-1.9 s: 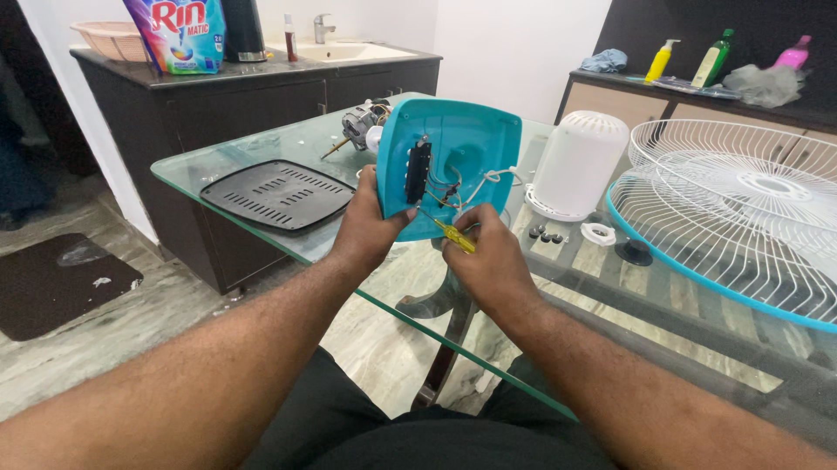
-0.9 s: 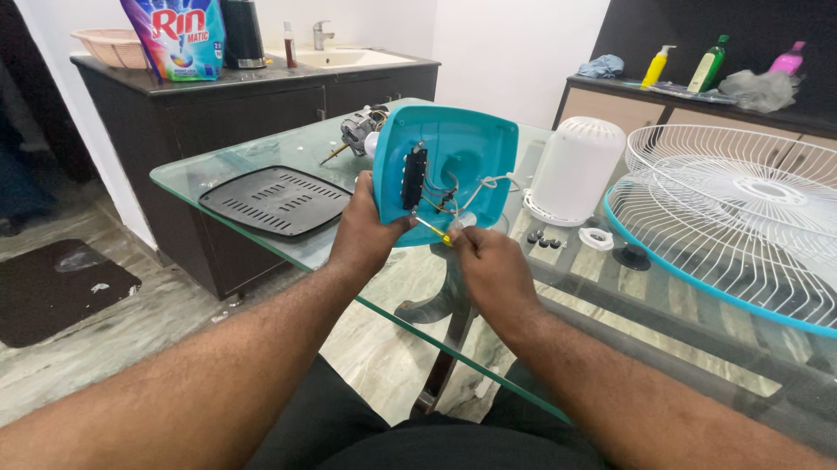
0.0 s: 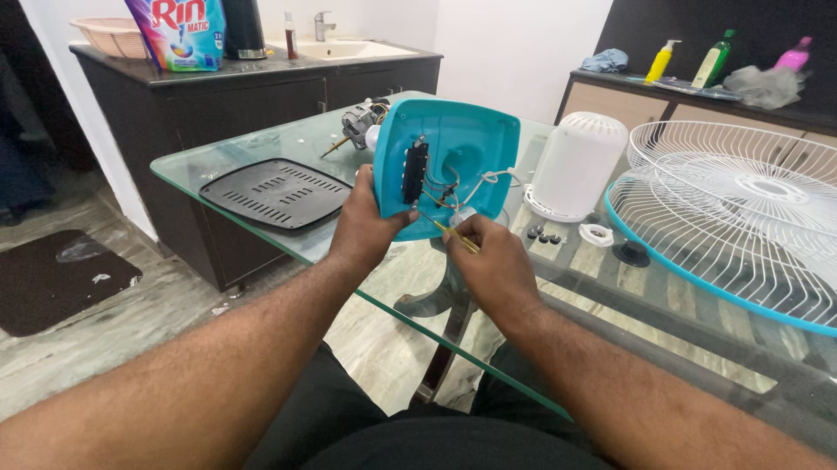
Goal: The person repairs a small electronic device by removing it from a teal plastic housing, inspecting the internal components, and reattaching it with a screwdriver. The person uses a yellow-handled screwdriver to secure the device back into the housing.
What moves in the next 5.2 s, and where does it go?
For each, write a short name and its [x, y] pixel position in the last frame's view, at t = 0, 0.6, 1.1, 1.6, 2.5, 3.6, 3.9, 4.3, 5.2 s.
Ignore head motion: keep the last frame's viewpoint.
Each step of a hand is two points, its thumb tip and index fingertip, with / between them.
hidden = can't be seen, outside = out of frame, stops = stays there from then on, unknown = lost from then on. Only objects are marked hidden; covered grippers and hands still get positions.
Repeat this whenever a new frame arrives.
right hand: [446, 236]/[458, 239] [445, 234]/[453, 238] [444, 231]/[453, 223] [443, 229]/[449, 232] [447, 231]/[456, 222] [452, 227]/[458, 227] [453, 224]/[457, 229] [451, 225]/[457, 224] [454, 217]/[459, 230]

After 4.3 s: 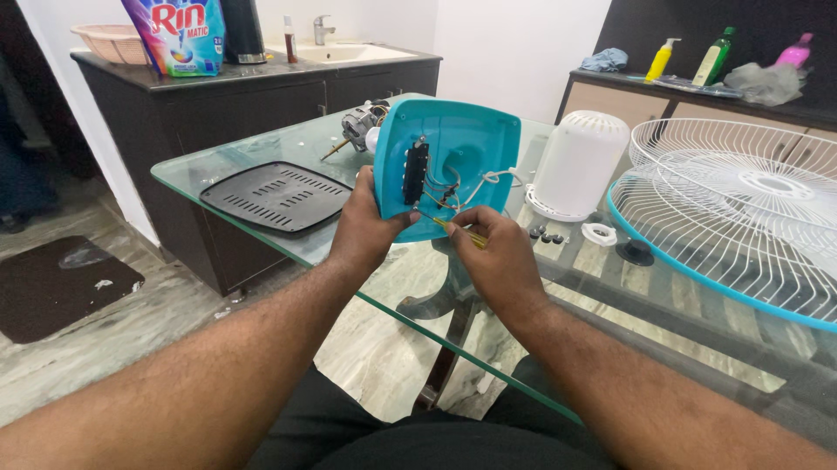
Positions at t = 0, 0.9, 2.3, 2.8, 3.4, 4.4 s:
right hand: [451, 227]/[457, 226] [454, 219]/[459, 231] [443, 225]/[452, 232] [446, 231]/[445, 252] [450, 234]/[459, 235] [447, 243]/[458, 231]

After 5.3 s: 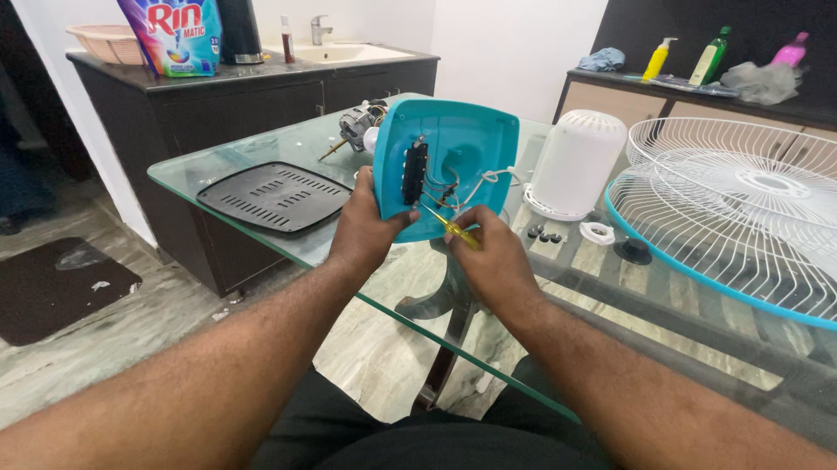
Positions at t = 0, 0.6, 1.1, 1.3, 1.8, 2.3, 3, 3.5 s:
yellow-handled screwdriver: [454, 228] [455, 229] [454, 231] [455, 231] [454, 232] [454, 230] [437, 227] [442, 231]
right hand: [449, 235]/[461, 226] [450, 231]/[457, 228] [450, 234]/[458, 232] [451, 233]/[459, 231] [449, 234]/[456, 232] [448, 233]/[455, 230] [448, 228]/[435, 246] [435, 239]/[443, 228]

